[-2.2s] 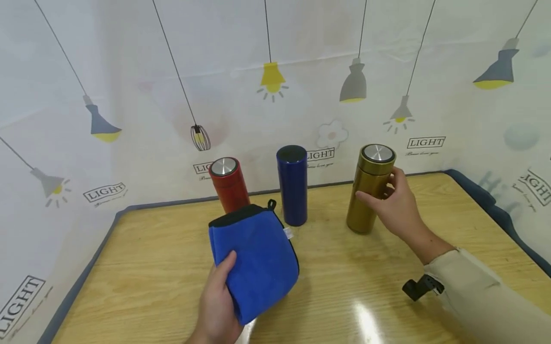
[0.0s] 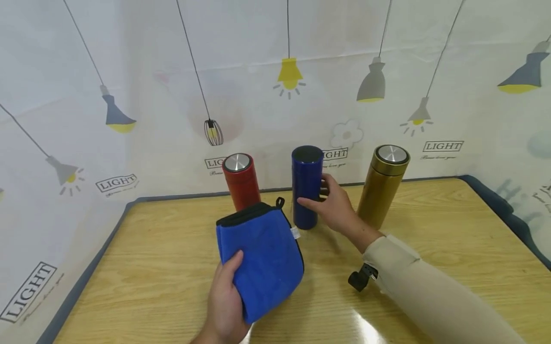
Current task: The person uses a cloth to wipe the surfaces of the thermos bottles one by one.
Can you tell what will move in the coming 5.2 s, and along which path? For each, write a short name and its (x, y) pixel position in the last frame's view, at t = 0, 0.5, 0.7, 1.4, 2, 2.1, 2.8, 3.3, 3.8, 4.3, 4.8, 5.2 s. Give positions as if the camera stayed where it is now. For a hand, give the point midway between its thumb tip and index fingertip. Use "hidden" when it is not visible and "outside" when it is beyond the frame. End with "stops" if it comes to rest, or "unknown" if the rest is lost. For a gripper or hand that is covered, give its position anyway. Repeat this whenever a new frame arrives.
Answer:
blue cloth with black trim: (262, 259) (254, 235) (262, 231) (271, 250) (266, 251) (266, 252) (268, 255) (261, 253) (274, 262) (260, 251) (271, 253) (265, 248)
blue thermos bottle: (307, 187) (319, 217) (319, 234) (312, 259) (311, 265) (312, 264) (316, 260) (313, 263) (320, 252) (310, 254) (317, 247) (314, 249)
left hand: (248, 239) (248, 224) (258, 222) (283, 245) (274, 253) (276, 253) (282, 250) (274, 247) (286, 247) (265, 243) (280, 244) (274, 239)
right hand: (307, 185) (317, 211) (316, 227) (310, 254) (308, 263) (310, 262) (314, 257) (312, 260) (325, 241) (315, 247) (321, 240) (319, 243)

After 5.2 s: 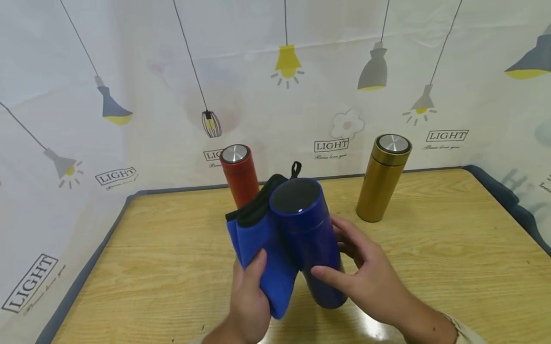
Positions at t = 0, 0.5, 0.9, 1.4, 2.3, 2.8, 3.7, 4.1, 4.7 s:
blue cloth with black trim: (262, 241) (284, 250) (280, 250) (278, 247) (265, 246) (255, 244) (266, 247) (287, 255) (258, 246)
blue thermos bottle: (311, 242) (328, 229) (321, 234) (316, 237) (306, 246) (304, 248) (313, 239) (333, 227) (309, 241)
left hand: (271, 232) (294, 239) (297, 239) (301, 237) (284, 239) (269, 242) (278, 243) (298, 252) (261, 241)
right hand: (317, 235) (330, 220) (324, 224) (326, 227) (317, 244) (310, 252) (316, 245) (332, 234) (316, 245)

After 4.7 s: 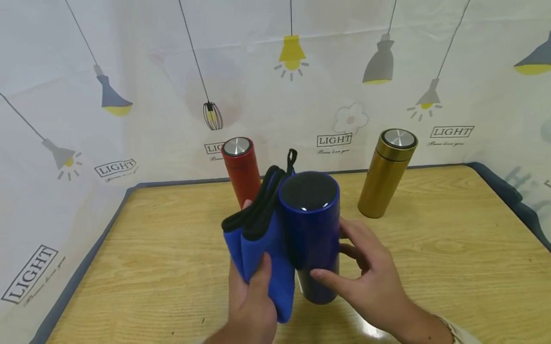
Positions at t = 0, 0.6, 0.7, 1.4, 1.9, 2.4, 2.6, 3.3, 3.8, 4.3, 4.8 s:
blue cloth with black trim: (260, 241) (283, 247) (286, 247) (272, 242) (259, 238) (260, 244) (267, 248) (267, 245) (272, 245) (262, 240) (261, 244)
blue thermos bottle: (313, 236) (321, 231) (323, 230) (309, 236) (301, 241) (304, 245) (308, 243) (310, 239) (310, 237) (303, 239) (304, 241)
left hand: (264, 236) (299, 250) (300, 249) (291, 241) (275, 236) (279, 245) (283, 250) (283, 246) (294, 241) (283, 232) (283, 240)
right hand: (319, 241) (326, 231) (327, 229) (323, 231) (316, 240) (313, 246) (315, 244) (320, 241) (321, 238) (319, 242) (318, 245)

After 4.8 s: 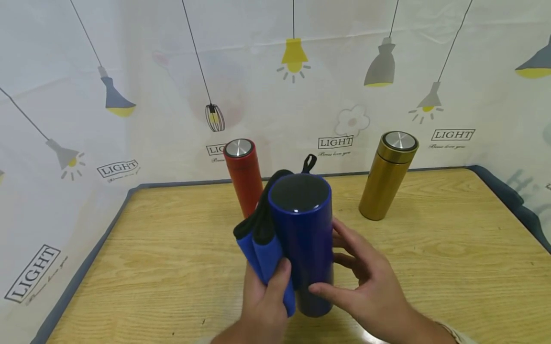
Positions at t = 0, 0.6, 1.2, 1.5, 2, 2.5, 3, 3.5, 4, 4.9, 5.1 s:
blue cloth with black trim: (263, 245) (273, 248) (277, 249) (275, 246) (259, 240) (255, 240) (274, 247) (266, 244) (260, 238) stops
blue thermos bottle: (306, 243) (314, 240) (318, 236) (314, 236) (301, 239) (298, 240) (312, 228) (303, 233) (303, 238) (307, 240) (308, 237)
left hand: (284, 241) (290, 245) (295, 248) (294, 244) (280, 233) (276, 237) (294, 245) (280, 229) (277, 231) (276, 236) (281, 243)
right hand: (319, 246) (322, 242) (326, 239) (323, 236) (316, 242) (313, 247) (328, 237) (322, 237) (313, 243) (312, 248) (315, 248)

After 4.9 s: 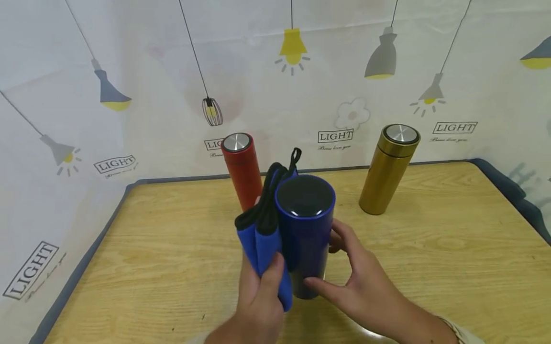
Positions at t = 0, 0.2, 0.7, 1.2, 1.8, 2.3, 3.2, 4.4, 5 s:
blue cloth with black trim: (263, 236) (262, 236) (264, 239) (268, 246) (267, 249) (297, 248) (293, 249) (244, 224) (254, 220)
blue thermos bottle: (306, 236) (307, 233) (308, 235) (313, 231) (312, 230) (343, 214) (329, 219) (303, 234) (302, 237)
left hand: (274, 232) (279, 239) (279, 238) (288, 247) (282, 251) (304, 242) (300, 240) (248, 217) (258, 233)
right hand: (311, 245) (314, 244) (315, 245) (320, 244) (321, 242) (340, 230) (333, 231) (311, 244) (311, 240)

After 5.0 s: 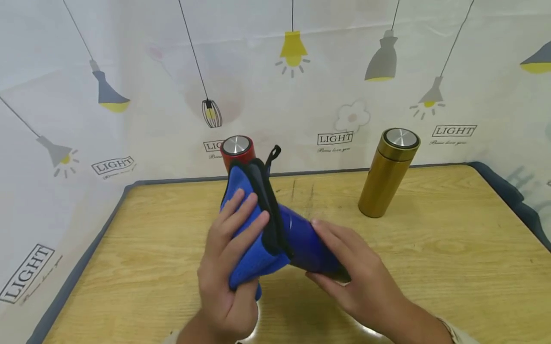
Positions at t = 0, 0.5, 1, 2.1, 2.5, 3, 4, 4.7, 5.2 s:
blue cloth with black trim: (254, 226) (253, 225) (249, 230) (252, 226) (258, 249) (301, 274) (325, 302) stops
blue thermos bottle: (301, 242) (301, 237) (301, 241) (304, 241) (303, 234) (322, 214) (351, 229) stops
left hand: (258, 239) (252, 233) (248, 238) (252, 228) (263, 219) (293, 234) (314, 252) stops
right hand: (310, 245) (313, 244) (311, 247) (312, 247) (318, 243) (337, 232) (327, 239) stops

